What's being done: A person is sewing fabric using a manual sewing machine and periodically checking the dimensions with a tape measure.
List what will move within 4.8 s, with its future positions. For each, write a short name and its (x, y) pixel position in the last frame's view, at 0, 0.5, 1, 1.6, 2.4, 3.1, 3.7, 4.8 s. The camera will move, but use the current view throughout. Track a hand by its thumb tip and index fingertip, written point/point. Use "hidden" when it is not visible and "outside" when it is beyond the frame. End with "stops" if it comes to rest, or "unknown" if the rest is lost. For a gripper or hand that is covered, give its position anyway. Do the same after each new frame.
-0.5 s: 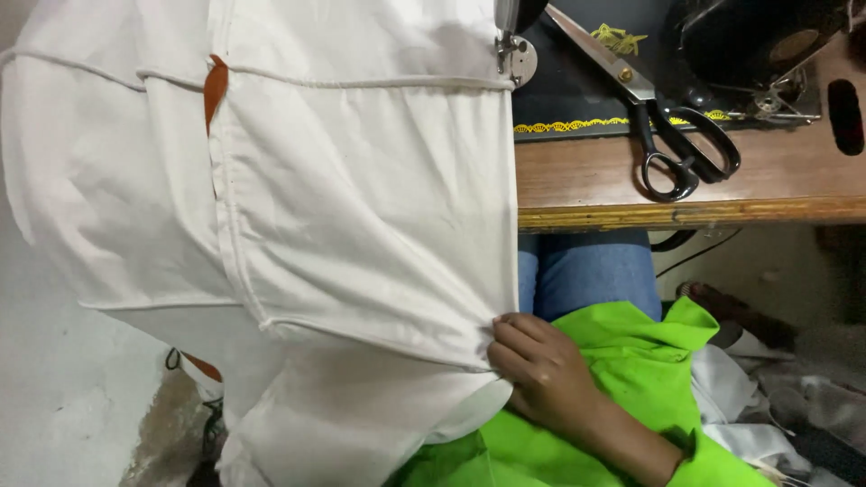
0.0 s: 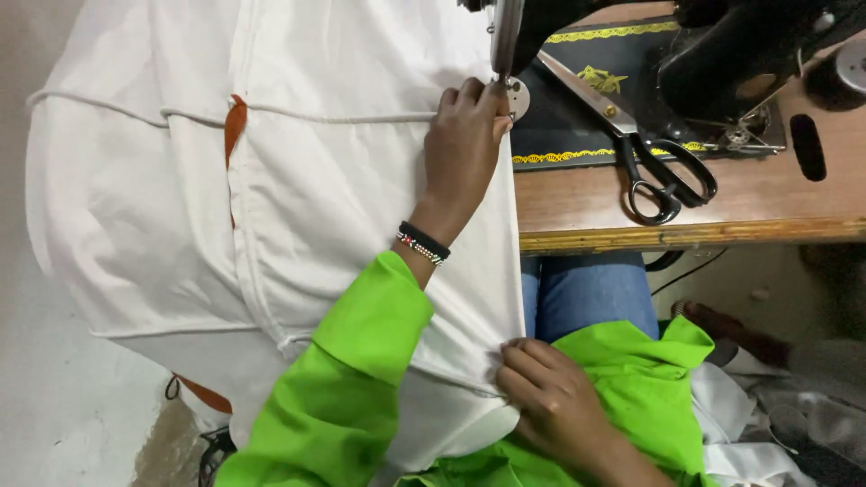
white fabric cover with piping: (318, 223) (310, 206) (315, 199) (321, 175) (328, 187) (320, 163) (320, 174) (322, 178)
left hand: (505, 125)/(501, 100) (479, 115)/(489, 121) (477, 125)/(483, 113) (467, 132)/(475, 130) (492, 154)/(494, 116) (498, 155)/(495, 101) (497, 142)/(491, 105) (489, 116)/(483, 88)
right hand: (492, 382)/(500, 381) (472, 389)/(479, 396) (459, 392)/(466, 409) (467, 413)/(482, 431) (528, 319)/(515, 301) (535, 74)/(537, 75) (501, 76)/(503, 67) (515, 326)/(513, 319)

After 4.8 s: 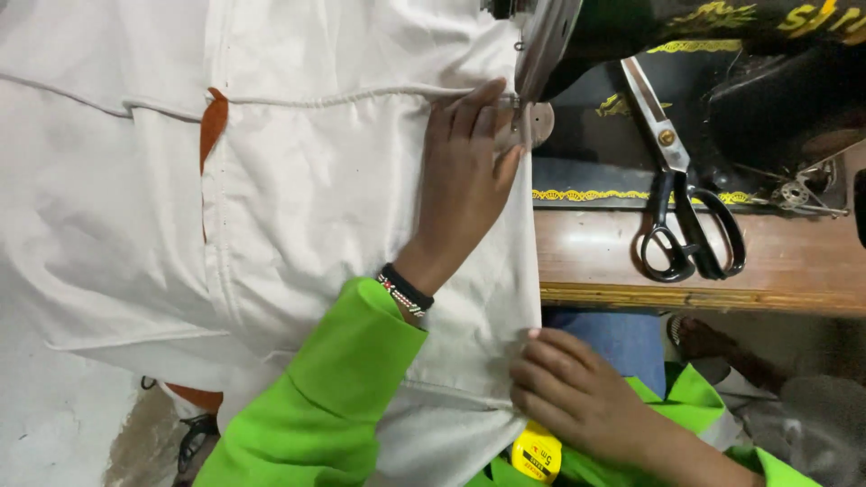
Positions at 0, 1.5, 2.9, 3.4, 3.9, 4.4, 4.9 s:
white fabric cover with piping: (311, 210) (284, 185) (272, 127) (272, 128) (265, 110) (298, 196) (283, 178)
left hand: (512, 144)/(509, 112) (551, 44)/(521, 21) unknown
right hand: (522, 398)/(521, 389) (511, 340)/(513, 317) (506, 221)/(503, 198) (515, 202)/(509, 173) (518, 191)/(509, 160) (527, 173)/(515, 144) (528, 171)/(521, 139)

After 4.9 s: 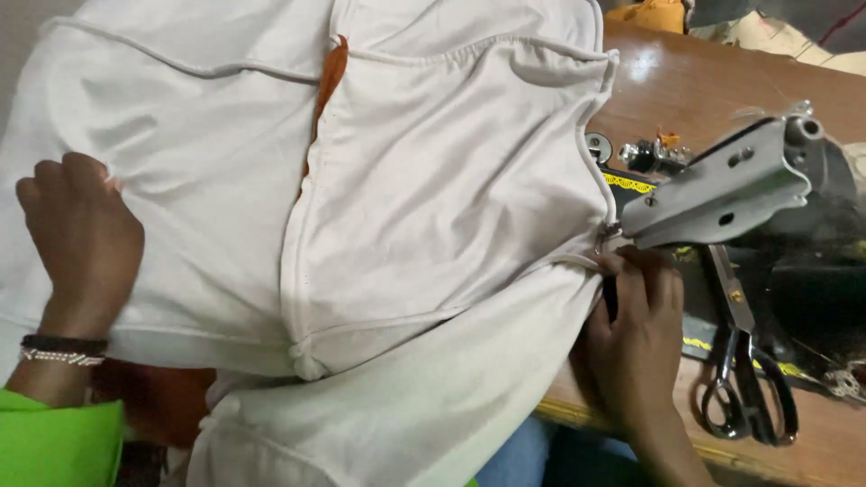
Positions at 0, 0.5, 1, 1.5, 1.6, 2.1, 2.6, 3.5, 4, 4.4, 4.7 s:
white fabric cover with piping: (352, 230) (396, 187) (351, 239) (349, 287) (335, 322) (346, 280) (339, 290) (324, 292) (331, 301) (315, 324) (327, 275)
left hand: (103, 188)/(101, 181) outside (256, 278)/(226, 225) (102, 412)/(114, 413) outside (102, 364)/(80, 363) (518, 350)/(533, 301) (354, 449)/(381, 416) (95, 392)/(95, 392) outside (91, 332)/outside
right hand: (602, 290)/(605, 260) (604, 301)/(593, 259) (555, 384)/(543, 373) outside/(408, 429) outside/(430, 434) outside/(421, 450) outside/(437, 459) (393, 425)/(385, 398) (421, 457)/(400, 411) (438, 484)/(414, 403) (415, 473)/(405, 426)

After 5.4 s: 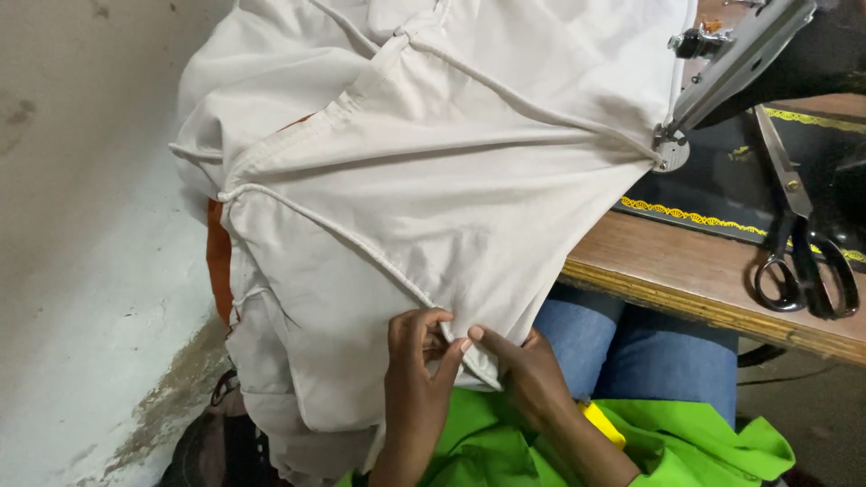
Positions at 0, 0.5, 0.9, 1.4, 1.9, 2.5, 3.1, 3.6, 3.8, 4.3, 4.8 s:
white fabric cover with piping: (426, 189) (422, 195) (441, 243) (447, 240) (459, 265) (450, 250) (437, 256) (441, 273) stops
yellow tape measure: (605, 426) (605, 426) (605, 426) (605, 426) (605, 426) (605, 426) (591, 444) (714, 451) outside outside outside
left hand: (464, 341)/(451, 319) (450, 345)/(446, 338) outside/(654, 458) (493, 386)/(503, 392) (213, 319)/(207, 317) (276, 313)/(276, 313) (319, 329)/(293, 314) (591, 422)/(609, 420) (607, 460)/(605, 443) outside (331, 368)/(320, 368)
right hand: (474, 330)/(474, 307) (490, 329)/(481, 319) (580, 373)/(542, 363) (566, 409)/(557, 388) (620, 434)/(609, 440) (575, 425)/(560, 404) (575, 470)/(591, 402) (766, 461)/(689, 398) (633, 478)/(600, 448) (585, 483)/(571, 485) outside/(625, 484)

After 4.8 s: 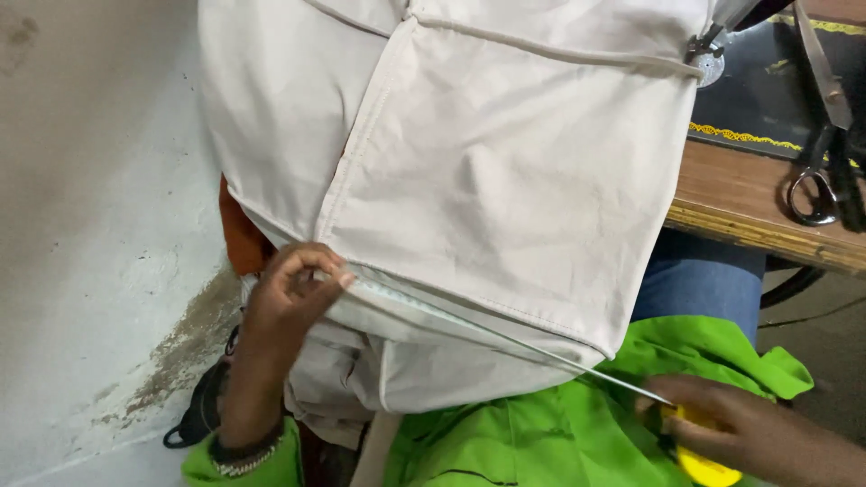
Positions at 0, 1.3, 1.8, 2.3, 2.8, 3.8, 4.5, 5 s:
white fabric cover with piping: (460, 183) (460, 183) (458, 181) (462, 179) (464, 178) (464, 173) (485, 155) (478, 154)
yellow tape measure: (704, 455) (730, 428) (727, 427) (729, 429) (735, 432) (664, 365) (662, 366) (648, 358)
left hand: (347, 278)/(336, 281) (328, 254)/(314, 237) (332, 255)/(324, 233) (328, 258)/(322, 232) (329, 259)/(324, 234) (302, 242)/(290, 221) (249, 201)/(230, 166) (248, 211)/(225, 178)
right hand: (663, 416)/(633, 409) (657, 369)/(644, 409) (661, 370)/(643, 407) (656, 371)/(641, 407) (665, 370)/(646, 406) (600, 335)/(590, 340) (597, 303)/(585, 327) (585, 315)/(588, 328)

